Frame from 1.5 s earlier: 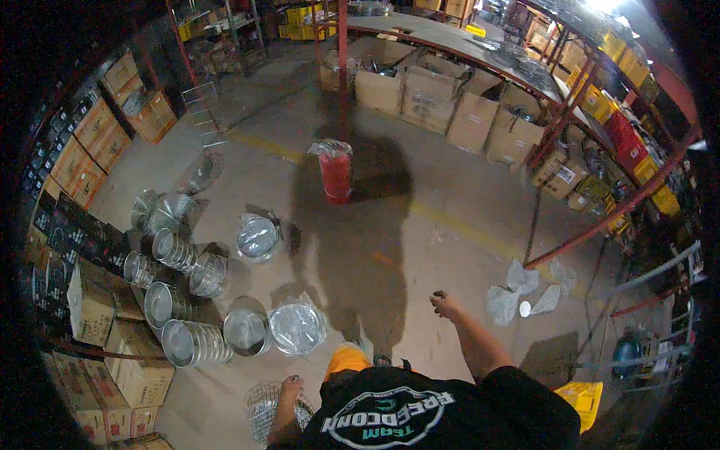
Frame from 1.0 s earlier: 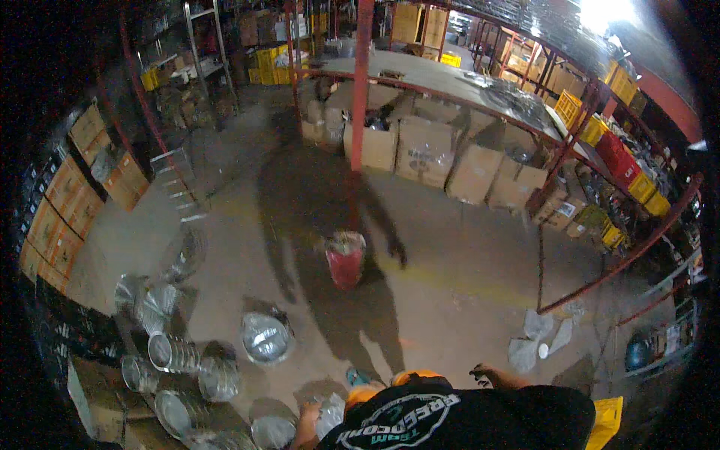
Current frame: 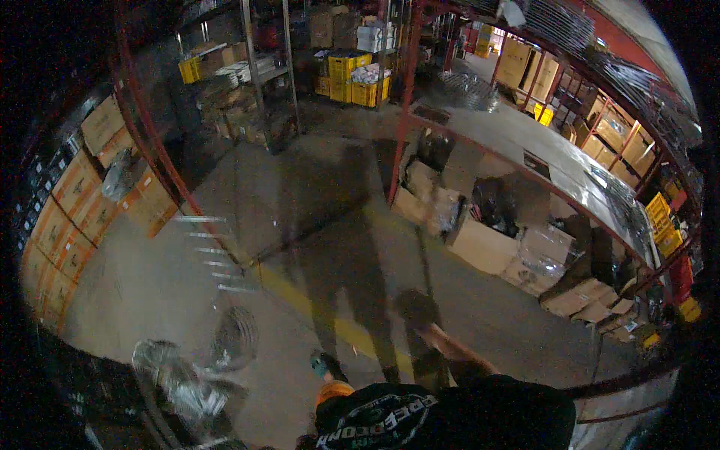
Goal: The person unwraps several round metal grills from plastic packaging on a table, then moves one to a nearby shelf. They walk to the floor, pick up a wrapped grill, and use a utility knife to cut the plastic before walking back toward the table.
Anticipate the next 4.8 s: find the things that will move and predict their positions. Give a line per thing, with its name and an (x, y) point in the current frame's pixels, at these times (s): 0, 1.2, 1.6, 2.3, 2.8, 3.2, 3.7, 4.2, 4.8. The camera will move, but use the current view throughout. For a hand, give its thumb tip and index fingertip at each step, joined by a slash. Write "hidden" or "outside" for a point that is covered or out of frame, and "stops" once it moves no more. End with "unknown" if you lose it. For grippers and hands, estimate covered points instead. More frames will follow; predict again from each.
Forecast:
left hand: (316, 427)/(312, 426) (288, 174)/(285, 179) (306, 114)/(303, 118) (357, 98)/(354, 102) (403, 85)/(400, 86) (424, 93)/(425, 94) (491, 106)/(491, 108) (496, 121)/(495, 122) (546, 132)/(546, 134)
right hand: (418, 338)/(418, 332) (382, 163)/(386, 171) (389, 161)/(391, 170) (412, 107)/(415, 113) (436, 102)/(438, 108) (467, 101)/(470, 106) (476, 119)/(476, 123) (538, 132)/(538, 137) (571, 152)/(571, 156)

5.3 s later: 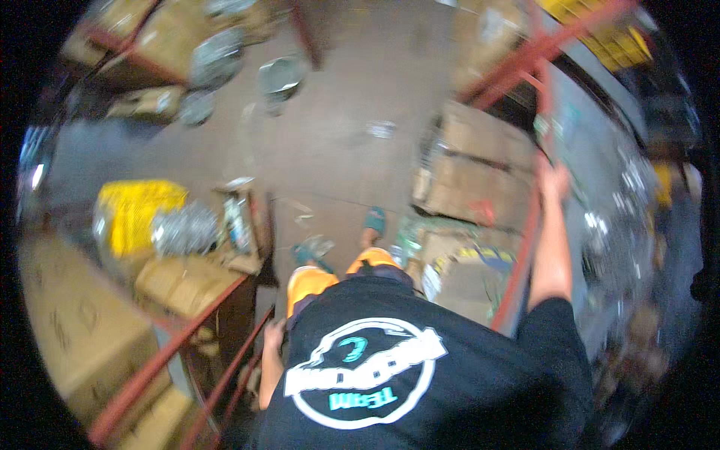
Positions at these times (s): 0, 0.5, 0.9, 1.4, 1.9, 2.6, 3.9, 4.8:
green-handled utility knife: (567, 123) (567, 123) (567, 123) (565, 126) (433, 114) (282, 187) (235, 340) outside
pale green plastic strap: (557, 155) (328, 171) (299, 216) (316, 231) (316, 231) (316, 231) (316, 231) hidden
left hand: (285, 317)/(284, 316) (339, 194)/(343, 188) (272, 229)/(261, 224) (265, 312)/(259, 312) (258, 285)/(253, 284) (246, 304)/(247, 304) (348, 352)/(353, 350) (354, 384)/(356, 379)
right hand: (541, 163)/(553, 164) (365, 216)/(359, 198) (496, 139)/(502, 132) (555, 131)/(562, 132) (464, 116)/(465, 118) (271, 185)/(277, 185) (241, 340)/(243, 335) outside

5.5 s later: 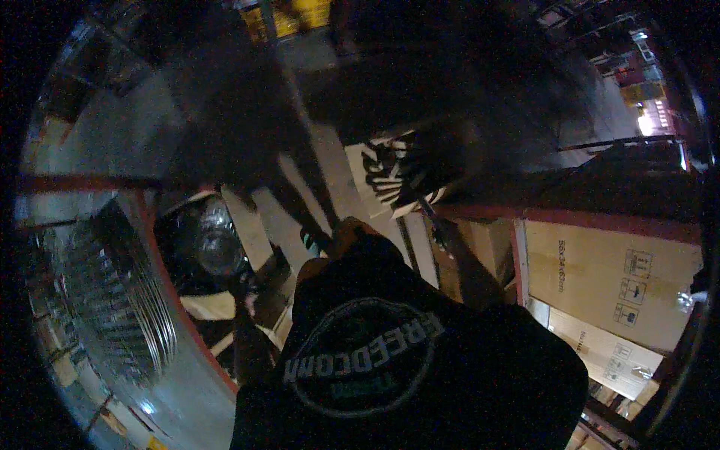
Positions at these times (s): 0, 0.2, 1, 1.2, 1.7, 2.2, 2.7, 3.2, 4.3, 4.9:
green-handled utility knife: (433, 223) (399, 182) (243, 31) (211, 38) (147, 37) (91, 76) (65, 106) (35, 164) (29, 246) (35, 276)
left hand: (246, 274)/(246, 273) (225, 226)/(227, 226) (244, 159)/(243, 168) (206, 132)/(207, 144) (208, 114)/(216, 125) (194, 121)/(201, 126) (92, 177)/(96, 186) (113, 148)/(123, 154) (71, 227)/(77, 227) (79, 288)/(83, 287)
right hand: (433, 219)/(431, 223) (417, 194)/(417, 198) (235, 25)/(236, 29) (211, 34)/(214, 39) (152, 34)/(156, 36) (92, 72)/(95, 73) (66, 103)/(69, 106) (34, 162)/(36, 161) (27, 242)/(29, 242) (33, 272)/(35, 271)

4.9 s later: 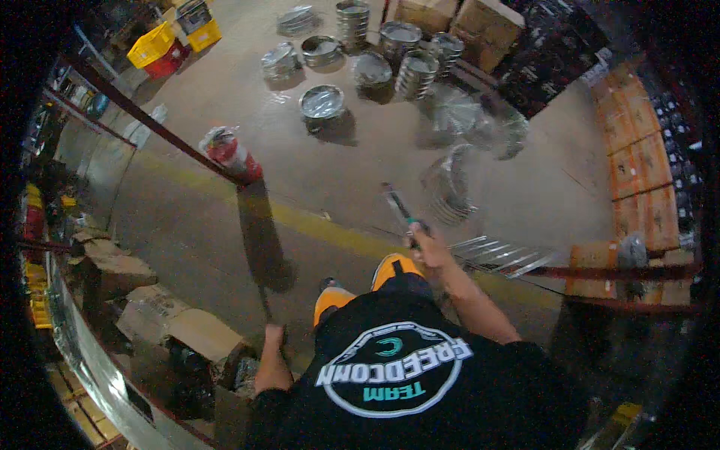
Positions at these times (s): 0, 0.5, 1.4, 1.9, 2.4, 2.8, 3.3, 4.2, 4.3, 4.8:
green-handled utility knife: (403, 214) (403, 119) (296, 14) outside outside outside (263, 1) (277, 23) stops
left hand: (284, 321)/(283, 322) (294, 194)/(291, 194) (233, 99)/(233, 101) (214, 100)/(216, 105) (175, 63)/(175, 67) (194, 24)/(193, 28) outside/(241, 2) (248, 12)/(252, 12) stops
right hand: (412, 228)/(409, 232) (410, 122)/(404, 134) (299, 11)/(297, 20) outside outside outside (261, 1)/(261, 4) (272, 23)/(276, 26) stops

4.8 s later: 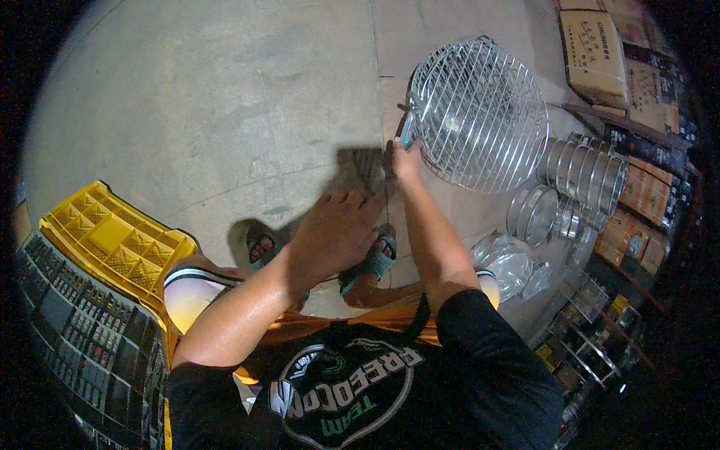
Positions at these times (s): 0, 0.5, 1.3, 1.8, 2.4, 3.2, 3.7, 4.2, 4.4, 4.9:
green-handled utility knife: (407, 128) (407, 129) (403, 136) (455, 128) (447, 122) (421, 104) (391, 122) (371, 118) (362, 109) (350, 112)
left hand: (371, 234)/(372, 206) (368, 235)/(368, 209) (371, 236)/(383, 202) (367, 241)/(373, 208) (363, 241)/(365, 209) (372, 232)/(375, 205) (366, 201)/(363, 168) (364, 140)/(351, 124) (354, 135)/(351, 127) (353, 138)/(347, 132)
right hand: (397, 137)/(410, 140) (395, 137)/(401, 143) (397, 154)/(411, 152) (451, 148)/(467, 144) (440, 137)/(457, 136) (429, 109)/(410, 124) (392, 134)/(382, 140) (353, 151)/(351, 139) (424, 95)/(443, 91) (439, 100)/(442, 95)

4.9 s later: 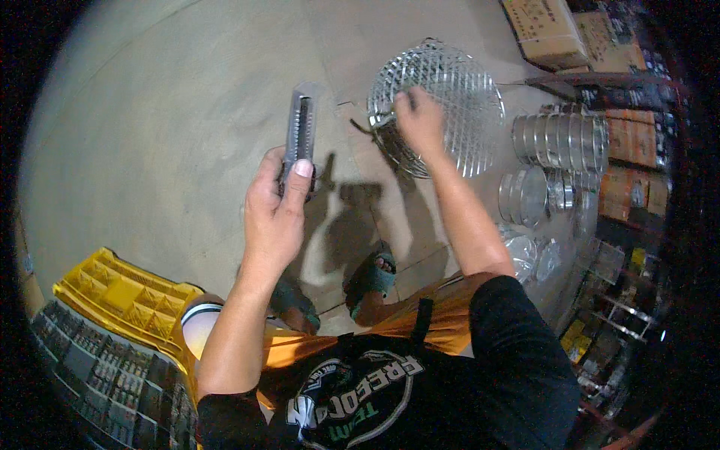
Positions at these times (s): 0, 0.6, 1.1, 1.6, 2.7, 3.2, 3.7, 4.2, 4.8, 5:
green-handled utility knife: (299, 143) (306, 138) (326, 147) (403, 340) hidden hidden (549, 349) (522, 376) (525, 401) (517, 411)
short dark tie string: (371, 126) (305, 149) (305, 149) (305, 149) hidden hidden hidden hidden hidden hidden
left hand: (305, 165)/(303, 161) (312, 153)/(312, 156) (334, 167)/(330, 169) (405, 347)/(396, 347) (516, 361)/(510, 354) (526, 341)/(521, 336) (546, 354)/(545, 349) (521, 381)/(521, 372) (523, 404)/(524, 398) (516, 412)/(516, 406)
right hand: (390, 111)/(393, 105) (374, 181)/(375, 184) (372, 191)/(374, 192) (461, 306)/(455, 297) outside outside outside outside outside outside

